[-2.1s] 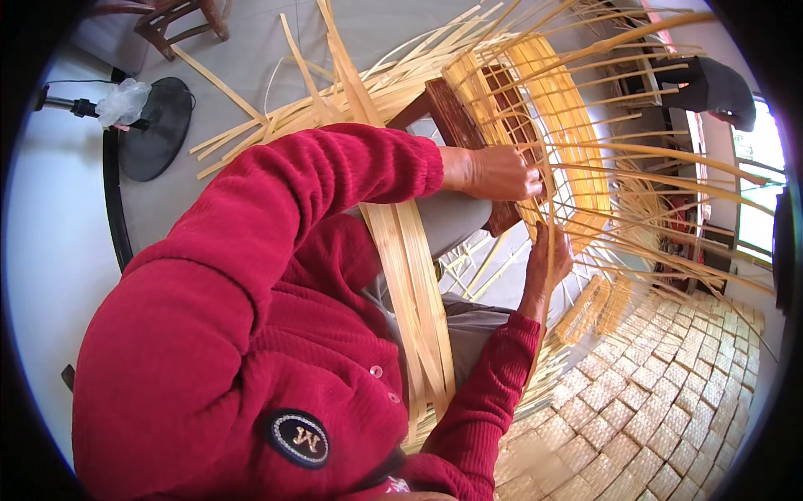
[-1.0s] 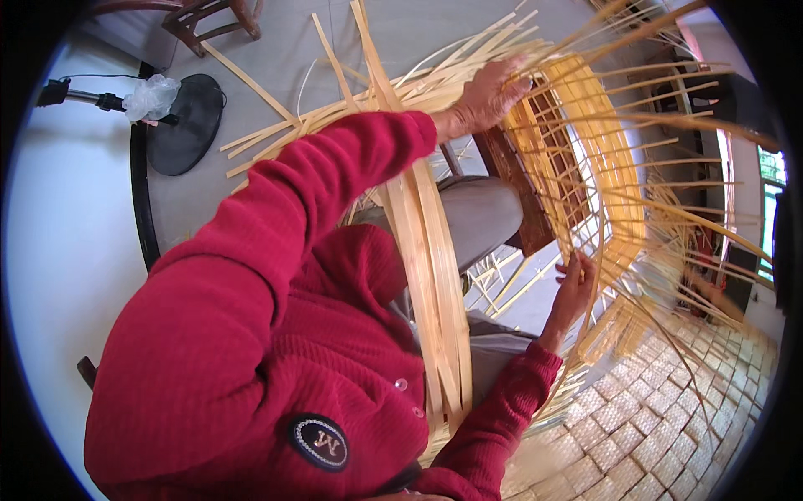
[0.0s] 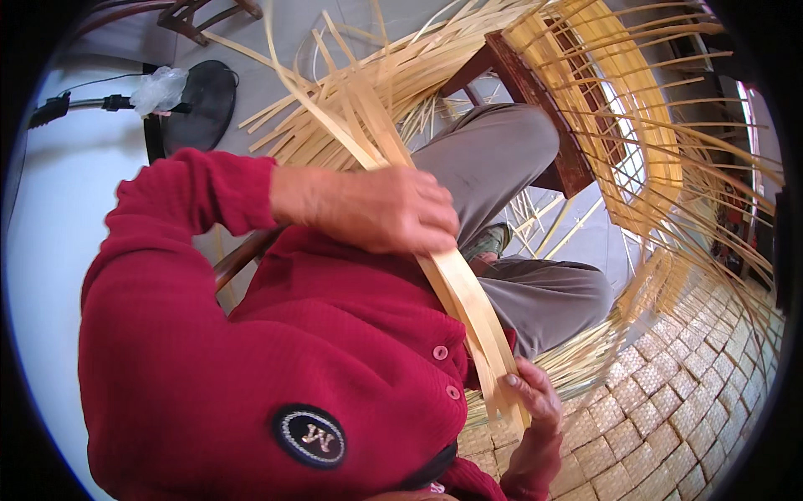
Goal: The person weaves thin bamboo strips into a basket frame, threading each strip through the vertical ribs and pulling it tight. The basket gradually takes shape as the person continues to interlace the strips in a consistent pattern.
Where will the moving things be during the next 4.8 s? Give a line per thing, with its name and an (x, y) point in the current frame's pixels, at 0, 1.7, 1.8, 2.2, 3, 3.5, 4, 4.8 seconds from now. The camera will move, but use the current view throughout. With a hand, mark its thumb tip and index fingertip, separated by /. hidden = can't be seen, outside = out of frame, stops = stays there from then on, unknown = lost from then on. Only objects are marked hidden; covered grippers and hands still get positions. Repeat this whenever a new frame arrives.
unfinished woven bamboo basket: (600, 115) (600, 115) (600, 115) (600, 115) (600, 115) (600, 115) (613, 104) (609, 117)
long flat bamboo strip: hidden (560, 172) (560, 172) (485, 182) (515, 242) (532, 113) (523, 117) (522, 90)
left hand: (423, 251)/(444, 244) (565, 148)/(568, 141) (565, 149)/(567, 141) (408, 116)/(407, 76) (502, 233)/(504, 194) (585, 184)/(572, 161) (574, 72)/(591, 59) (579, 76)/(584, 67)
right hand: (507, 379)/(496, 375) (601, 384)/(608, 369) (601, 384)/(609, 369) (597, 366)/(597, 356) (569, 374)/(557, 376) (606, 277)/(604, 272) (602, 200)/(601, 184) (601, 172)/(597, 157)

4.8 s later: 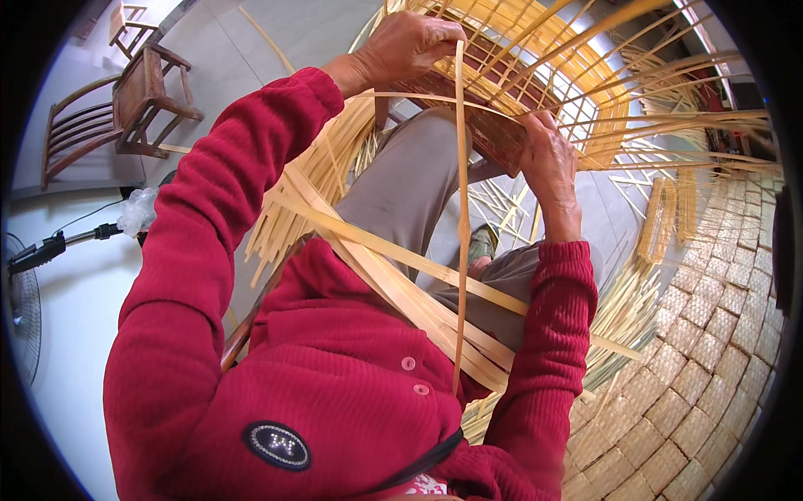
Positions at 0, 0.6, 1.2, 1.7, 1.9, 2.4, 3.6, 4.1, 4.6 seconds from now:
unfinished woven bamboo basket: (527, 75) (524, 81) (510, 65) (508, 59) (517, 56) (506, 55) (504, 51) (500, 43) (502, 28)
long flat bamboo strip: (420, 96) (432, 88) (403, 67) (454, 80) (459, 76) (433, 67) (432, 58) (492, 140) (707, 326)
left hand: (458, 54)/(459, 43) (453, 63)/(462, 51) (423, 6)/outside (419, 103)/(451, 89) (467, 91)/(495, 66) (513, 60)/(512, 50) (611, 128)/(620, 121) (581, 108)/(590, 107) (537, 105)/(579, 119)
right hand: (534, 134)/(524, 122) (534, 133)/(524, 125) (535, 134)/(528, 127) (517, 122)/(512, 118) (517, 124)/(512, 117) (511, 114)/(507, 110) (498, 104)/(494, 95) (588, 187)/(582, 164) (701, 334)/(695, 312)

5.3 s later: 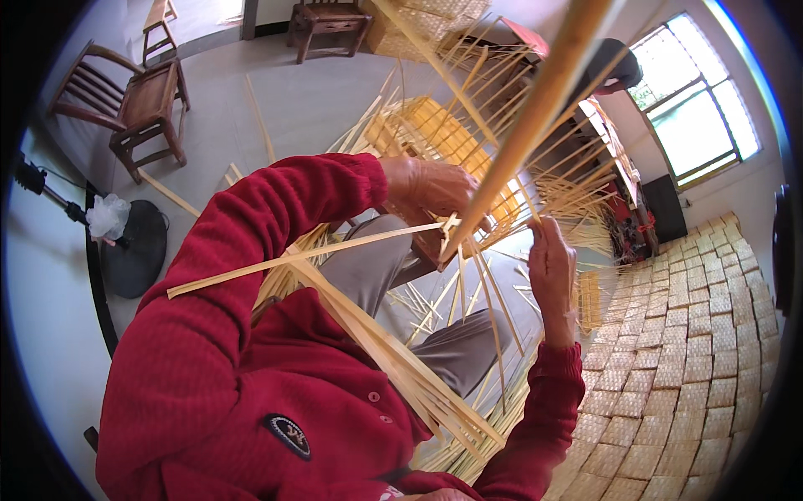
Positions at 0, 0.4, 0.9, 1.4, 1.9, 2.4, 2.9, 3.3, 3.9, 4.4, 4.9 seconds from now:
long flat bamboo strip: (502, 150) (628, 206) (497, 232) (431, 188) (433, 192) (432, 190) (427, 189) (423, 198) (426, 197) (427, 209) (432, 205)
left hand: (459, 230)/(489, 232) (457, 228)/(492, 224) (459, 217)/(487, 210) (430, 77)/(429, 63) (387, 117)/(389, 112) (381, 116)/(388, 114) (381, 117)/(387, 111) (387, 130)/(386, 127) (391, 125)/(397, 118) (372, 162)/(387, 142) (400, 173)/(424, 161)
right hand: (543, 233)/(537, 227) (593, 248)/(580, 236) (513, 263)/(514, 265) (504, 262)/(500, 266) (517, 278)/(514, 278) (513, 262)/(515, 253) (521, 265)/(521, 256) (518, 265)/(512, 260) (516, 263)/(515, 255) (512, 268)/(508, 261) (510, 269)/(505, 263)

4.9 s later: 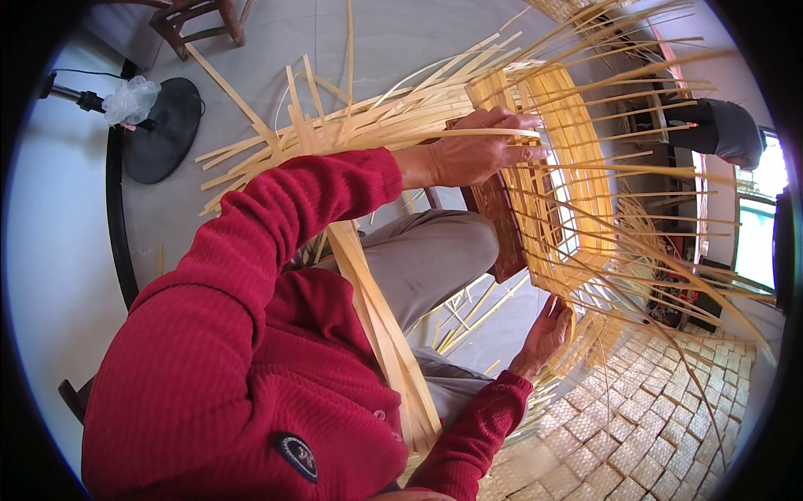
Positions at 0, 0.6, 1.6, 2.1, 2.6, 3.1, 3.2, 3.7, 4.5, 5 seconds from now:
unfinished woven bamboo basket: (550, 175) (547, 177) (548, 177) (550, 179) (553, 177) (552, 177) (553, 180) (547, 192) (543, 193) (552, 175)
long flat bamboo strip: (529, 207) (533, 210) (531, 202) (529, 201) (520, 194) (517, 187) (518, 190) (515, 196) (519, 191) (519, 189)
left hand: (512, 155)/(551, 159) (519, 154)/(540, 156) (535, 165)/(529, 162) (522, 162)/(531, 165) (528, 102)/(532, 93) (523, 99)/(531, 86) (515, 102)/(529, 87) (495, 90)/(505, 80) (497, 88)/(505, 79) (486, 103)/(506, 76)
right hand: (569, 313)/(568, 303) (563, 306)/(555, 306) (545, 258)/(544, 264) (545, 257)/(546, 264) (548, 264)/(545, 268) (549, 262)/(546, 262) (552, 266)/(549, 261) (570, 306)/(577, 293) (567, 302)/(566, 295) (570, 306)/(566, 296)

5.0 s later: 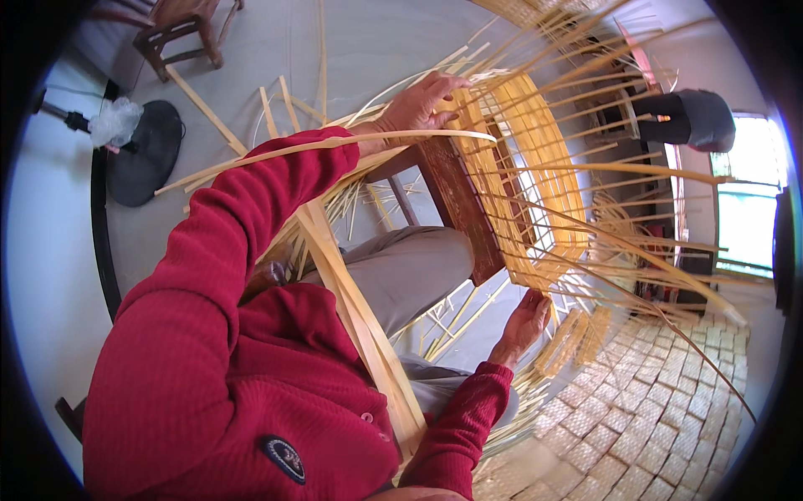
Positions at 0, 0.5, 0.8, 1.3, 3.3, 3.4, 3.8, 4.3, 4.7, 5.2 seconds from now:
unfinished woven bamboo basket: (521, 178) (508, 172) (514, 181) (516, 182) (515, 207) (518, 209) (514, 209) (530, 184) (537, 178) (548, 182)
long flat bamboo strip: (489, 194) (489, 200) (483, 188) (522, 273) hidden hidden hidden (522, 259) (549, 265) (506, 322)
left hand: (453, 115)/(471, 87) (457, 181)/(471, 171) (481, 247)/(503, 248) (519, 248)/(523, 242) (488, 226)/(502, 224) (492, 225)/(507, 221) (491, 229)/(505, 225) (489, 222)/(490, 218) (493, 233)/(492, 222) (494, 236)/(495, 224)
right hand: (549, 302)/(545, 293) (544, 296)/(538, 285) (532, 280)/(529, 272) (517, 263)/(517, 253) (500, 235)/(503, 237) (502, 234)/(503, 232) (498, 233)/(501, 234) (493, 256)/(491, 253) (592, 289)/(594, 267) (526, 260)/(532, 233)

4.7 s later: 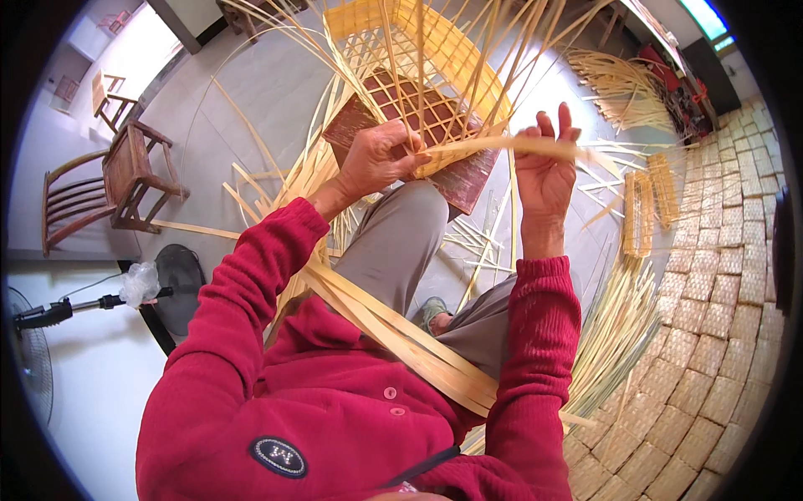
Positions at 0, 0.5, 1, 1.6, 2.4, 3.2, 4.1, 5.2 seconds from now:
unfinished woven bamboo basket: (420, 81) (416, 77) (418, 82) (429, 85) (449, 89) (447, 93) (447, 96) (439, 112)
long flat bamboo strip: (502, 144) (507, 229) (503, 234) (517, 202) (523, 193) (532, 206) (546, 182) (447, 150)
left hand: (427, 157)/(418, 149) (430, 158)/(424, 149) (431, 157)/(425, 149) (432, 148)/(429, 138) (433, 147)/(429, 142) (437, 145)/(430, 141) (436, 147)/(428, 146) (388, 135)/(384, 134)
right hand: (569, 133)/(553, 109) (434, 157)/(433, 129) (478, 133)/(479, 118) (526, 122)/(517, 111) (586, 151)/(567, 148) (570, 226)/(566, 228) (589, 247)/(582, 219) (511, 167)/(509, 159)

